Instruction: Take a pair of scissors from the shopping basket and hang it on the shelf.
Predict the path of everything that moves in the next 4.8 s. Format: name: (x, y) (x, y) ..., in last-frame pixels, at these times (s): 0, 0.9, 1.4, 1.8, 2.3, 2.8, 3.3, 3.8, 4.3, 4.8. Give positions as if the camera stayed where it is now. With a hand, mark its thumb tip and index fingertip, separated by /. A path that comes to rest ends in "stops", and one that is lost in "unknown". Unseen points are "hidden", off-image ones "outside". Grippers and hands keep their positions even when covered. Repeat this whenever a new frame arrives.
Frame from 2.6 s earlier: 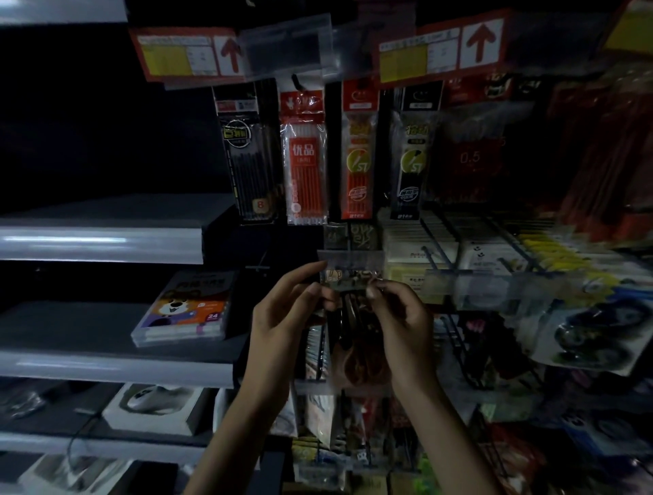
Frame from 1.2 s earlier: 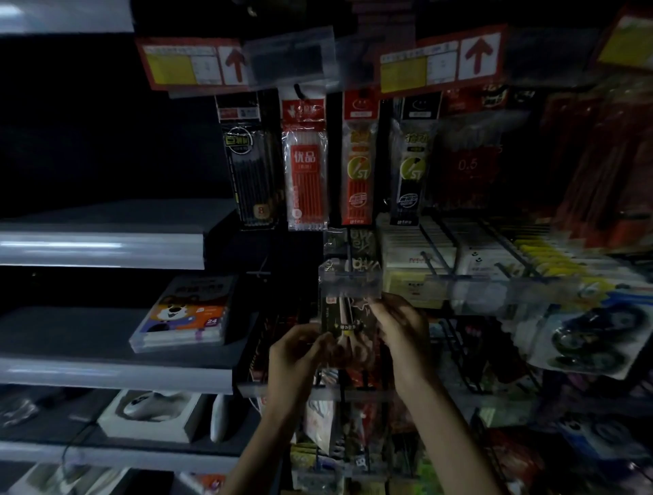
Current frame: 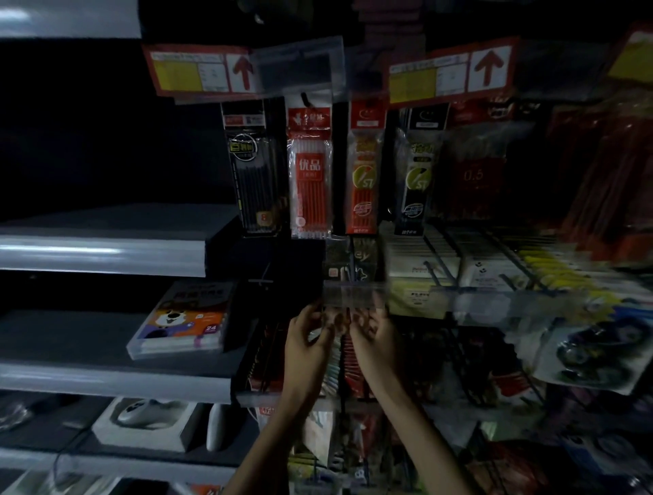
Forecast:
left hand: (330, 324)/(326, 306) (332, 333)/(337, 319) (338, 335)/(336, 314) (299, 396)/(292, 367) outside outside unknown
right hand: (351, 322)/(374, 286) (358, 338)/(369, 308) (358, 343)/(367, 308) (342, 387)/(352, 352) outside outside unknown

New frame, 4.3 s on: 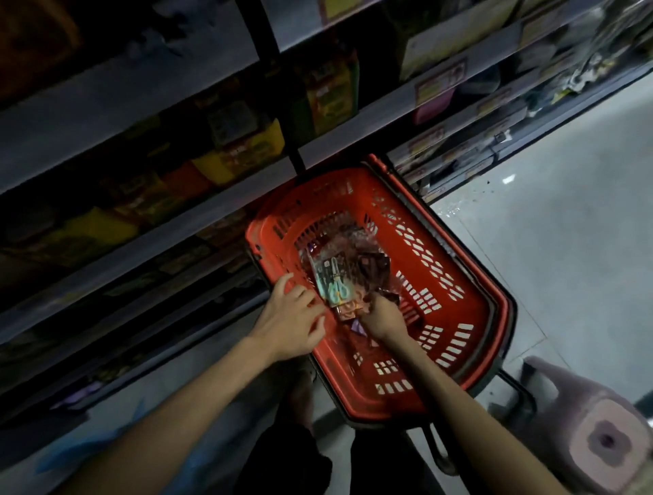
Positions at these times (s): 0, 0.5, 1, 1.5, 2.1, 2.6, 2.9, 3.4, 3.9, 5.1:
packaged pink scissors: (347, 293) (347, 293) (343, 291) (348, 289) (410, 310) (453, 333) (510, 453) outside hidden hidden
packaged mint-green scissors: (333, 279) (328, 271) (334, 272) (373, 275) (507, 338) outside outside hidden hidden hidden
left hand: (320, 319)/(313, 320) (319, 319)/(310, 321) (320, 318)/(313, 320) (348, 273)/(358, 273) (426, 320)/(422, 295) (462, 350)/(467, 320) (523, 480)/(536, 453) outside unknown
right hand: (357, 311)/(364, 304) (340, 287)/(359, 284) (349, 291)/(354, 289) (390, 319)/(382, 309) (501, 325)/(517, 311) outside outside unknown

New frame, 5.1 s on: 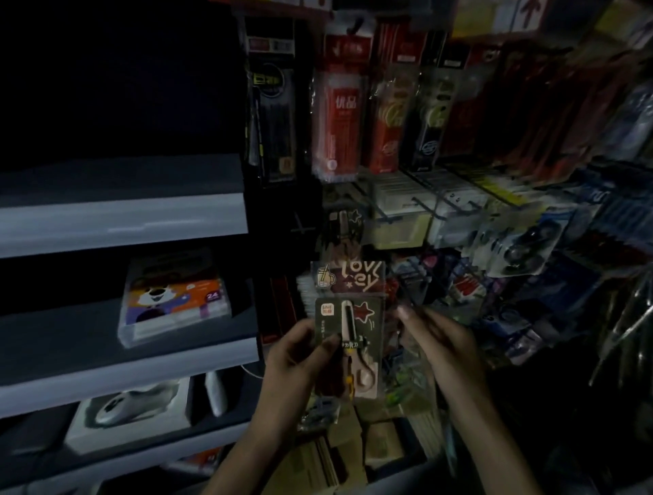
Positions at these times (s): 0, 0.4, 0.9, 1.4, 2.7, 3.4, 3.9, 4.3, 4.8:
packaged pink scissors: (350, 332) (403, 311) (433, 301) (417, 290) (384, 271) (388, 266) (393, 262) (394, 262) (381, 243)
packaged mint-green scissors: (428, 393) (436, 356) (454, 335) (437, 316) (405, 294) (409, 302) (416, 337) (413, 345) (409, 325)
left hand: (333, 336)/(342, 329) (369, 326)/(374, 319) (371, 253)/(367, 240) (366, 232)/(372, 221) (360, 252)/(360, 224) (355, 284)/(351, 267) (350, 289)/(350, 281) (351, 293)/(350, 279) (348, 275)/(345, 253)
right hand: (404, 312)/(396, 329) (405, 298)/(401, 296) (426, 277)/(425, 271) (413, 260)/(410, 259) (390, 243)/(386, 243) (390, 244)/(384, 249) (398, 290)/(399, 269) (396, 293)/(397, 265) (383, 272)/(385, 245)

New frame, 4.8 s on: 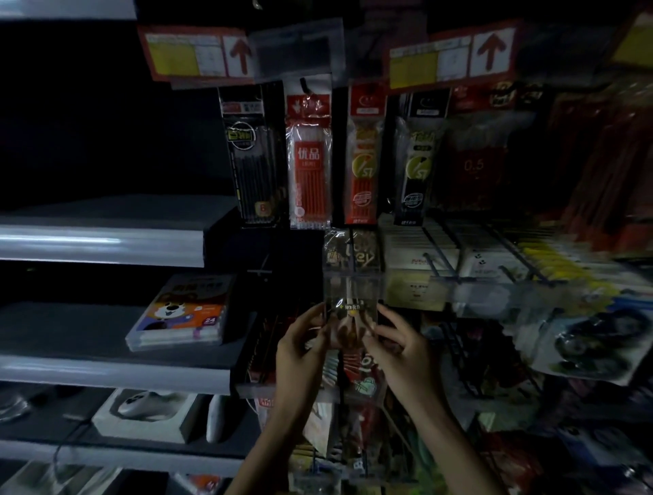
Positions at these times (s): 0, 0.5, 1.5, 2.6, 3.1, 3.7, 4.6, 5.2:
packaged pink scissors: (351, 298) (349, 283) (349, 275) stops
packaged mint-green scissors: (383, 403) (382, 387) (386, 379) (362, 391) (350, 387) (375, 373) (353, 329) (350, 333)
left hand: (326, 327)/(327, 303) (333, 313)/(326, 301) (330, 317)/(334, 306) (351, 383)/(358, 389) (324, 363)/(336, 368) (329, 301)/(335, 292) (324, 289)/(334, 274) (319, 295)/(327, 274)
right hand: (364, 332)/(376, 301) (358, 319)/(373, 294) (352, 313)/(365, 296) (376, 328)/(373, 324) (365, 356)/(360, 352) (389, 345)/(386, 339) (367, 293)/(364, 293) (367, 292)/(365, 290)

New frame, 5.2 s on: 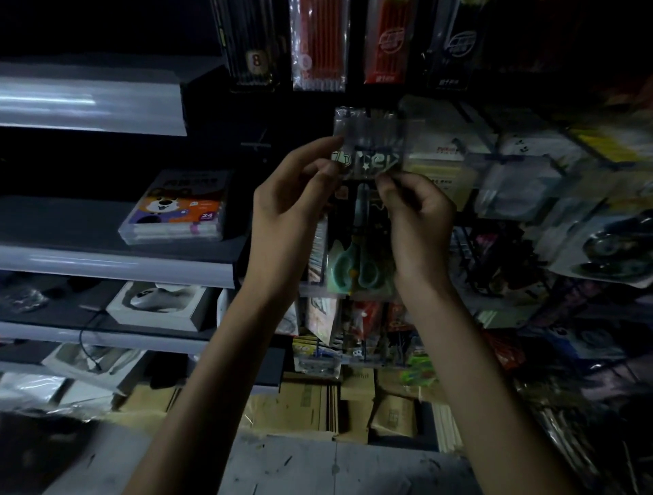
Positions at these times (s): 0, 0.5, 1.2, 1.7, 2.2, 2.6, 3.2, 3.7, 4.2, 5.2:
packaged mint-green scissors: (361, 225) (367, 236) (370, 233) (366, 224) (362, 213) (363, 208) (364, 206) (364, 190) (361, 180) (361, 178)
left hand: (329, 170)/(339, 146) (329, 172)/(340, 148) (324, 169)/(336, 144) (326, 169)/(336, 146) (325, 185)/(335, 157) (332, 227)/(321, 200) (331, 228)/(332, 220) (336, 218)/(337, 196) (339, 212)/(339, 198) (331, 229)/(327, 206)
right hand: (384, 177)/(381, 176) (386, 195)/(382, 195) (390, 187)/(388, 186) (389, 175)/(383, 177) (384, 180)/(385, 180) (386, 184)/(386, 185) (378, 238)/(397, 207) (371, 231)/(398, 189) (358, 221)/(386, 188) (360, 234)/(385, 201)

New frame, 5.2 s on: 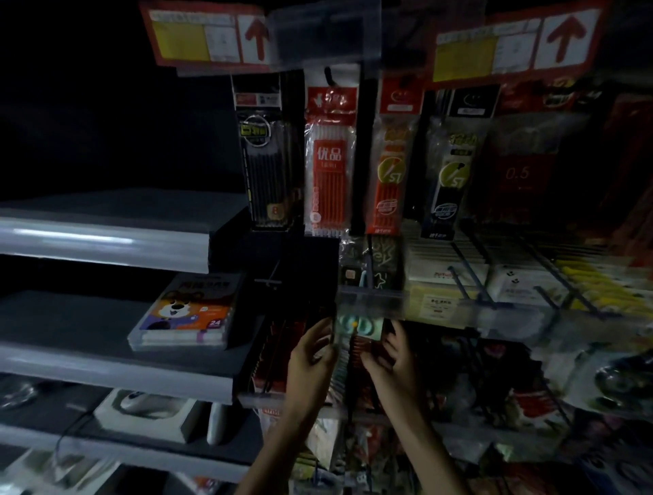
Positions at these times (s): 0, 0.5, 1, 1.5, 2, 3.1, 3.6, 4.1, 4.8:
left hand: (335, 342)/(331, 318) (211, 446)/(209, 422) outside unknown
right hand: (363, 351)/(388, 316) (268, 435)/(273, 401) outside unknown

